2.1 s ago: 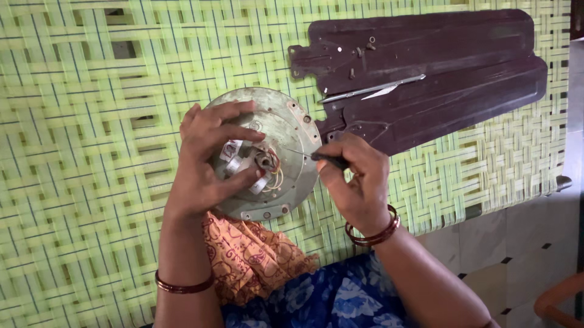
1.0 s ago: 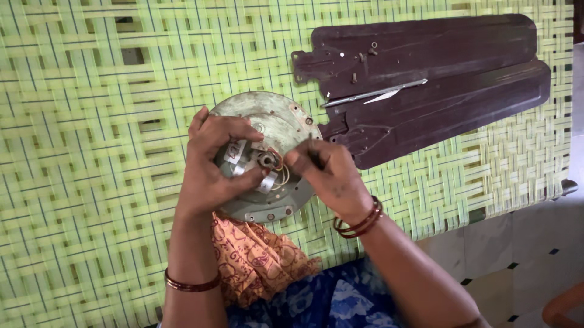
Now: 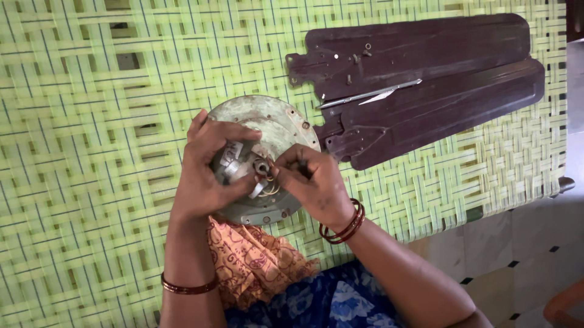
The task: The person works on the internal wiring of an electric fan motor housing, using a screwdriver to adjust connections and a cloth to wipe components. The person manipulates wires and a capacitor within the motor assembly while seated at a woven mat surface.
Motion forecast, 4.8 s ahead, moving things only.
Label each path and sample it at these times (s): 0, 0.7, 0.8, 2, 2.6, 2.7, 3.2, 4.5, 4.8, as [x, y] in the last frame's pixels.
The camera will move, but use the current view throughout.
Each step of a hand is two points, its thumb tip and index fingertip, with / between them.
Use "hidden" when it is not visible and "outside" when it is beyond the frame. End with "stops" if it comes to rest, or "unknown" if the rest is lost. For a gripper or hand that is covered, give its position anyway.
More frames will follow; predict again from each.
orange patterned cloth: [254, 262] [254, 262] [254, 262] [262, 227] [262, 228] [256, 235] [249, 242] [230, 247] [241, 252]
small black screwdriver: [301, 168] [298, 163] [300, 156] [294, 158] [289, 157] [284, 159] [290, 154] stops
left hand: [257, 180]/[255, 139] [262, 180]/[258, 145] [264, 181]/[258, 143] [275, 183]/[268, 163] [267, 171]/[255, 164] [244, 178]/[242, 172] [225, 166]/[227, 144] [157, 133]/[145, 133] [184, 139]/[180, 133]
right hand: [276, 173]/[276, 171] [281, 166]/[280, 162] [300, 155]/[288, 157] [289, 158]/[292, 150] [285, 160]/[287, 153] [284, 163]/[286, 155] [288, 156]/[289, 151] stops

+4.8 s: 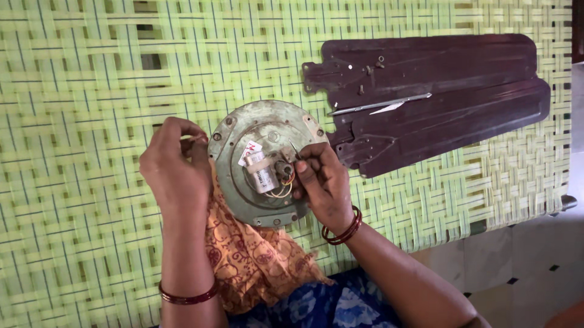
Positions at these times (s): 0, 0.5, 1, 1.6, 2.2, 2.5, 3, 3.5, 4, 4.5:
small black screwdriver: [300, 160] [299, 160] [299, 161] [299, 160] [305, 155] [277, 119] [250, 123] [250, 124] [248, 125] [265, 100]
left hand: [199, 140]/[196, 134] [212, 139]/[208, 136] [213, 137]/[209, 140] [190, 134]/[194, 130] [211, 153]/[206, 132] [214, 153]/[206, 136] [215, 152]/[210, 138] [217, 153]/[210, 139] [215, 153]/[208, 139] [215, 154]/[196, 125]
right hand: [301, 163]/[301, 158] [300, 163]/[300, 158] [300, 163]/[300, 158] [300, 163]/[299, 158] [297, 159]/[296, 149] [277, 123]/[276, 108] [249, 130]/[250, 120] [248, 128]/[250, 121] [245, 131]/[245, 123] [263, 102]/[264, 100]

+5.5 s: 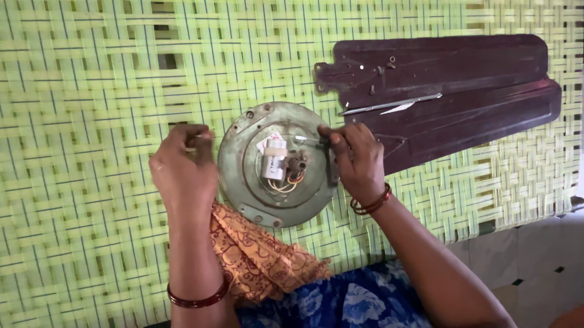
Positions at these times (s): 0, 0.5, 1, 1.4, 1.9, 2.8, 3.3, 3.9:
small black screwdriver: [327, 143] [330, 174] [346, 129] [344, 144] [341, 148] [338, 149] [342, 147] [335, 151]
left hand: [203, 137]/[204, 131] [296, 184]/[265, 118] [292, 189]/[280, 139] [301, 162]/[286, 133] [296, 169]/[287, 132] [297, 170]/[287, 127] [299, 168]/[288, 135] [301, 169]/[289, 132]
right hand: [335, 132]/[326, 131] [344, 171]/[334, 172] [345, 125]/[346, 124] [338, 144]/[341, 135] [331, 143]/[334, 137] [329, 143]/[332, 141] [334, 142]/[338, 140] [325, 146]/[330, 140]

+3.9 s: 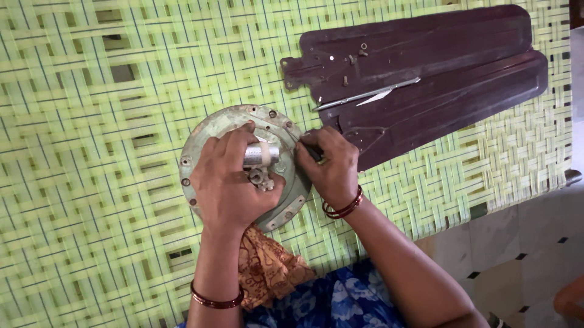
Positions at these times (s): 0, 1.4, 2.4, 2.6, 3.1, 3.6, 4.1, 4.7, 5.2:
round grey-green fan motor housing: [246, 169] [246, 169] [224, 166] [225, 165] stops
small black screwdriver: [311, 149] [318, 141] [301, 162] [322, 152] [320, 156] [312, 151] [313, 148] stops
left hand: [274, 172]/[256, 137] [272, 171]/[253, 136] [246, 177]/[221, 128] [245, 179]/[229, 132] [247, 176]/[228, 131] [248, 179]/[230, 132] stops
right hand: [300, 145]/[305, 139] [311, 137]/[313, 131] [296, 160]/[300, 159] [314, 153]/[315, 146] [309, 158]/[313, 152] [308, 149]/[300, 147] [309, 150]/[296, 140] [311, 144]/[302, 142] [315, 151]/[298, 144]

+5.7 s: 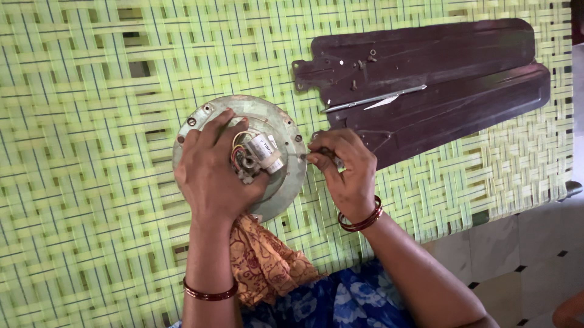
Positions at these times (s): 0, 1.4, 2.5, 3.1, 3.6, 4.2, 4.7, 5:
small black screwdriver: [327, 152] [327, 148] [322, 156] [321, 156] [335, 136] [334, 133] [338, 127] [342, 133]
right hand: [307, 153]/[312, 143] [319, 145]/[312, 140] [318, 156]/[302, 156] [319, 146]/[303, 146] [330, 133]/[333, 124] [327, 133]/[331, 124] [349, 117]/[344, 105] [356, 112]/[351, 102]

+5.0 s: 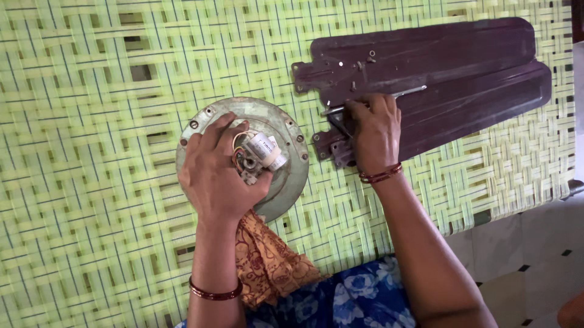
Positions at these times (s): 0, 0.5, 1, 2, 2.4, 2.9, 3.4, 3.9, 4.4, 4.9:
long steel screwdriver: [375, 100] [375, 106] [393, 97] [392, 125] [387, 128] [384, 127] [379, 122] [381, 121] [375, 124] [359, 142]
right hand: [355, 113]/[349, 103] [359, 114]/[358, 107] [380, 100]/[378, 93] [352, 133]/[342, 141] [344, 138]/[336, 140] [336, 141]/[330, 140] [357, 134]/[344, 126] [361, 130]/[353, 124] [354, 133]/[344, 130] [339, 140]/[329, 148]

